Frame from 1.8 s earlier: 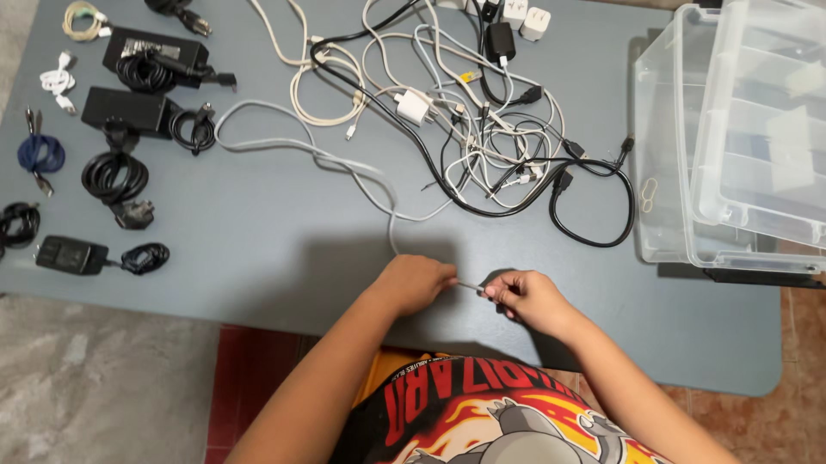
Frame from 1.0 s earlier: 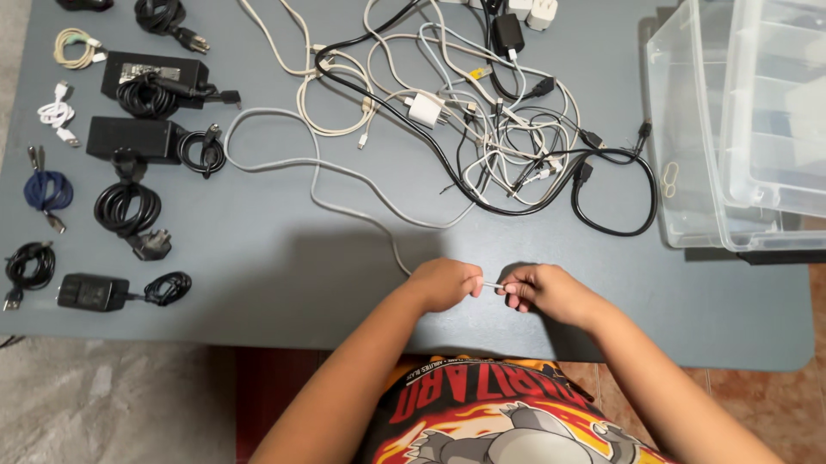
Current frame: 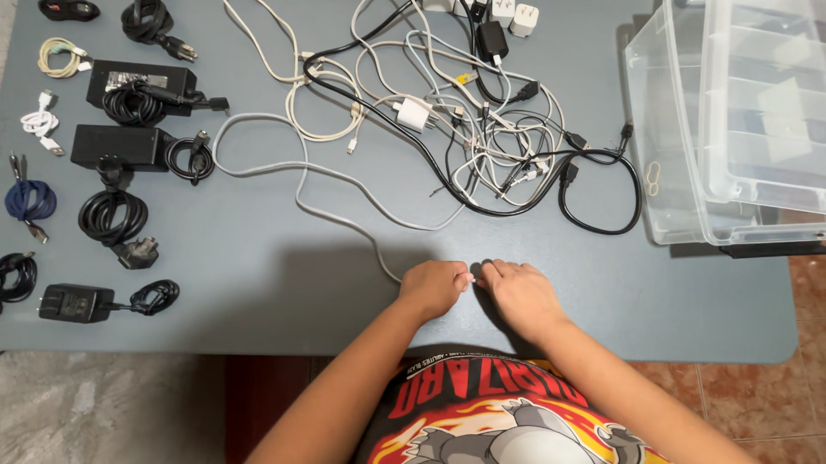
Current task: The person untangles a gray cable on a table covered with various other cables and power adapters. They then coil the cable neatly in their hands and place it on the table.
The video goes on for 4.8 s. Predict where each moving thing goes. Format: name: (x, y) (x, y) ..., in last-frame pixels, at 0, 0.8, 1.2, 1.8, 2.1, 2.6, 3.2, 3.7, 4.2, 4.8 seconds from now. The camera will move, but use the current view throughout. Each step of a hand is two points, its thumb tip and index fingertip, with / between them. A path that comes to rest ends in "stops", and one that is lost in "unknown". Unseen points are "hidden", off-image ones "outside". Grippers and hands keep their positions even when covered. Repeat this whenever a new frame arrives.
gray cable with yellow plugs: (306, 165) (313, 173) (307, 172) (309, 175) (307, 172) (307, 172) (300, 180) (283, 220) (317, 242) (311, 235)
left hand: (470, 276)/(461, 285) (464, 288)/(462, 289) (454, 283)/(454, 287) (452, 284)/(447, 289) (445, 278)/(442, 285) (445, 281)/(442, 285) (446, 273)/(435, 277) (448, 271)/(434, 275) (454, 268)/(449, 271) (464, 260)/(452, 265)
right hand: (481, 286)/(490, 282) (484, 289)/(487, 285) (473, 292)/(477, 289) (480, 285)/(481, 296) (471, 296)/(474, 304) (481, 285)/(481, 296) (473, 274)/(467, 286) (479, 277)/(479, 271) (488, 264)/(479, 275) (488, 270)/(484, 275)

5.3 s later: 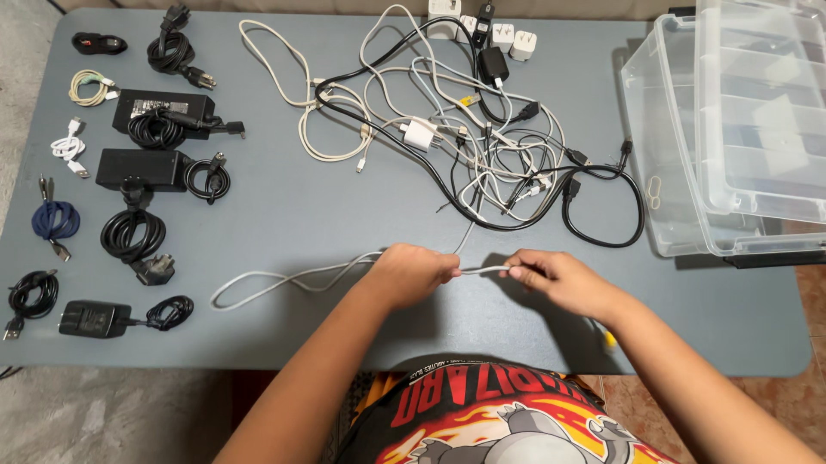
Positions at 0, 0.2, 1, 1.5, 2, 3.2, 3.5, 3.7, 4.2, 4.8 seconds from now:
gray cable with yellow plugs: (348, 264) (350, 265) (350, 238) (337, 276) (475, 254) (479, 273) (481, 273) (474, 260) (451, 272) (435, 235)
left hand: (457, 274)/(443, 277) (461, 269)/(447, 273) (470, 252)/(464, 272) (454, 253)/(440, 256) (453, 254)/(449, 278) (458, 274)/(442, 296) (462, 271)/(451, 293) (457, 261)/(460, 264) (463, 248)/(454, 252) (421, 218)/(399, 231)
right hand: (511, 274)/(507, 279) (498, 268)/(500, 273) (492, 251)/(498, 250) (507, 257)/(499, 264) (520, 258)/(507, 248) (516, 277)/(508, 269) (505, 281)/(502, 290) (488, 265)/(485, 281) (475, 255)/(473, 273) (481, 264)/(467, 280)

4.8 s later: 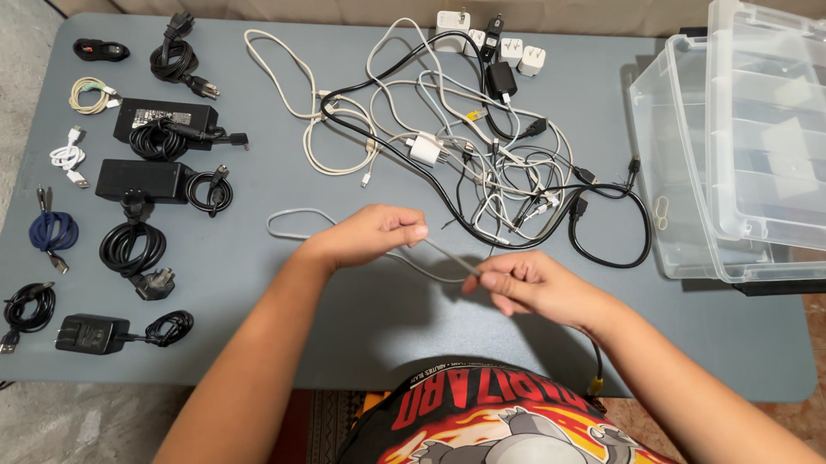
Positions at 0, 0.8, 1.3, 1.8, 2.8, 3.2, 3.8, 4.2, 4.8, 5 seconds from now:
gray cable with yellow plugs: (439, 250) (420, 234) (413, 231) (411, 232) (413, 254) (421, 228) (461, 255) (442, 254) (432, 249) (431, 252)
left hand: (424, 233)/(402, 245) (377, 220)/(353, 233) (375, 214)/(365, 222) (380, 214)/(374, 215) (370, 243)/(351, 260) (400, 232)/(393, 212) (432, 249)/(442, 244) (412, 245)/(428, 240) (407, 241)/(396, 251) (406, 243)/(396, 264)
right hand: (485, 280)/(469, 296) (533, 271)/(518, 250) (509, 272)/(497, 300) (516, 285)/(510, 302) (518, 278)/(520, 267) (506, 268)/(500, 271) (515, 283)/(510, 308) (526, 304)/(538, 328) (543, 261)/(553, 258) (542, 257)/(555, 254)

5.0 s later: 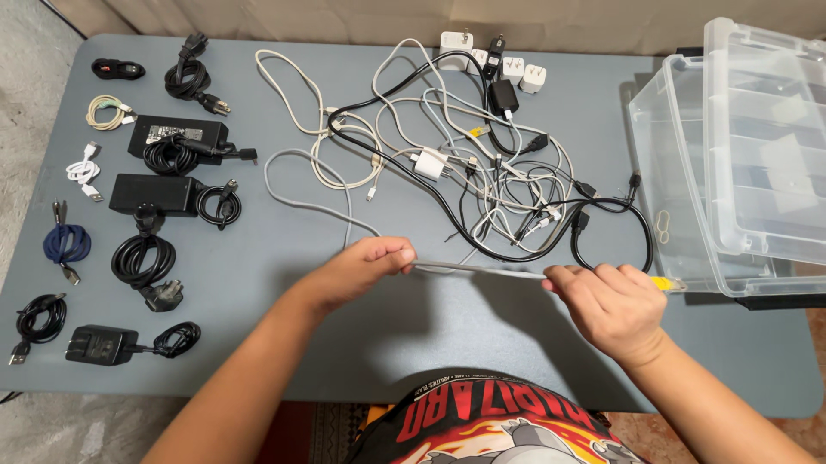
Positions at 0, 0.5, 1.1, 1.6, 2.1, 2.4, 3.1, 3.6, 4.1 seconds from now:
gray cable with yellow plugs: (436, 266) (418, 255) (407, 259) (404, 253) (404, 253) (406, 258) (408, 259) (364, 222) (444, 271)
left hand: (411, 257)/(402, 277) (398, 245)/(391, 245) (379, 250)/(363, 266) (375, 243)/(362, 262) (386, 247)/(382, 244) (389, 253)/(380, 254) (385, 254)/(377, 264) (459, 275)/(449, 275) (420, 266)/(417, 272)
right hand: (546, 271)/(558, 268) (545, 302)/(536, 318) (573, 277)/(564, 262) (565, 279)/(559, 278) (563, 318)/(548, 309) (559, 309)/(561, 297) (562, 307)/(558, 294) (492, 286)/(480, 305) (512, 311)/(508, 318)

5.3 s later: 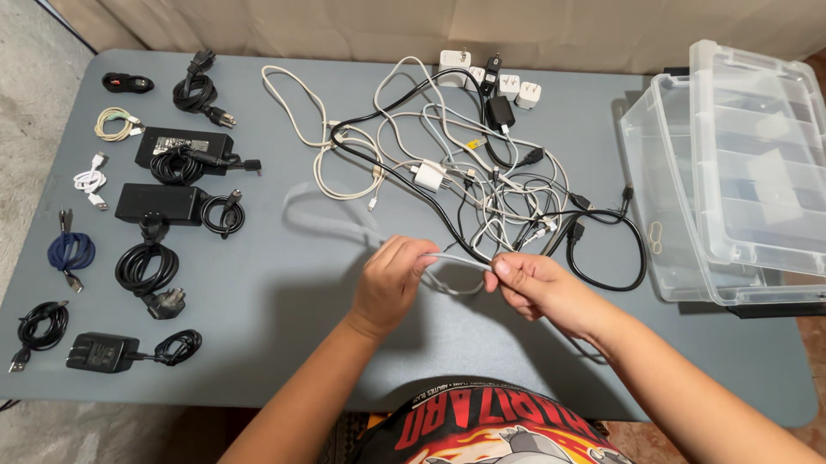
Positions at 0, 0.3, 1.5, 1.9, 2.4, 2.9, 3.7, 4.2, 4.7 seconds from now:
gray cable with yellow plugs: (452, 258) (463, 268) (462, 264) (452, 277) (462, 260) (467, 273) (459, 267) (448, 254) (430, 286)
left hand: (435, 254)/(432, 250) (444, 269)/(436, 269) (445, 264)/(441, 258) (435, 253)/(432, 258) (443, 269)/(439, 261) (445, 262)/(451, 257) (438, 277)/(434, 269) (414, 257)/(410, 250) (403, 255)/(403, 251)
right hand: (498, 264)/(492, 292) (507, 283)/(519, 280) (501, 285)/(488, 294) (482, 314)/(467, 323) (493, 273)/(483, 296) (506, 301)/(505, 331) (475, 276)/(468, 288) (495, 271)/(480, 277) (465, 323)/(451, 316)

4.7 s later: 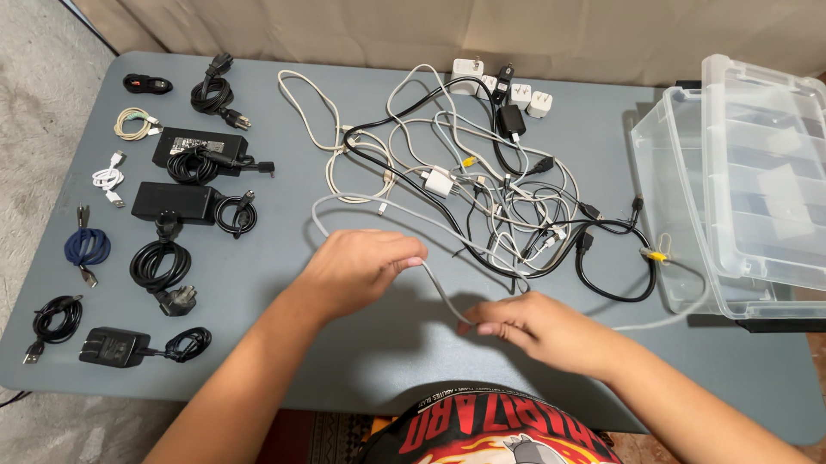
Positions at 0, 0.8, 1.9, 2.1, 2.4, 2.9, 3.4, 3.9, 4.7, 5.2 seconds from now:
gray cable with yellow plugs: (441, 294) (450, 256) (427, 275) (445, 279) (448, 249) (454, 251) (462, 303) (472, 253) (472, 300) (475, 294)
left hand: (416, 262)/(416, 257) (388, 249)/(381, 248) (397, 247)/(390, 251) (408, 259)/(399, 263) (393, 249)/(394, 236) (405, 242)/(395, 233) (428, 304)/(417, 313) (424, 264)/(416, 256) (438, 291)/(440, 303) (454, 274)/(452, 275)
right hand: (475, 332)/(460, 324) (519, 287)/(509, 313) (484, 329)/(442, 297) (475, 318)/(455, 288) (517, 276)/(496, 287) (500, 279)/(485, 261) (508, 309)/(489, 317) (536, 264)/(517, 280) (513, 310)/(496, 319) (503, 302)/(476, 294)

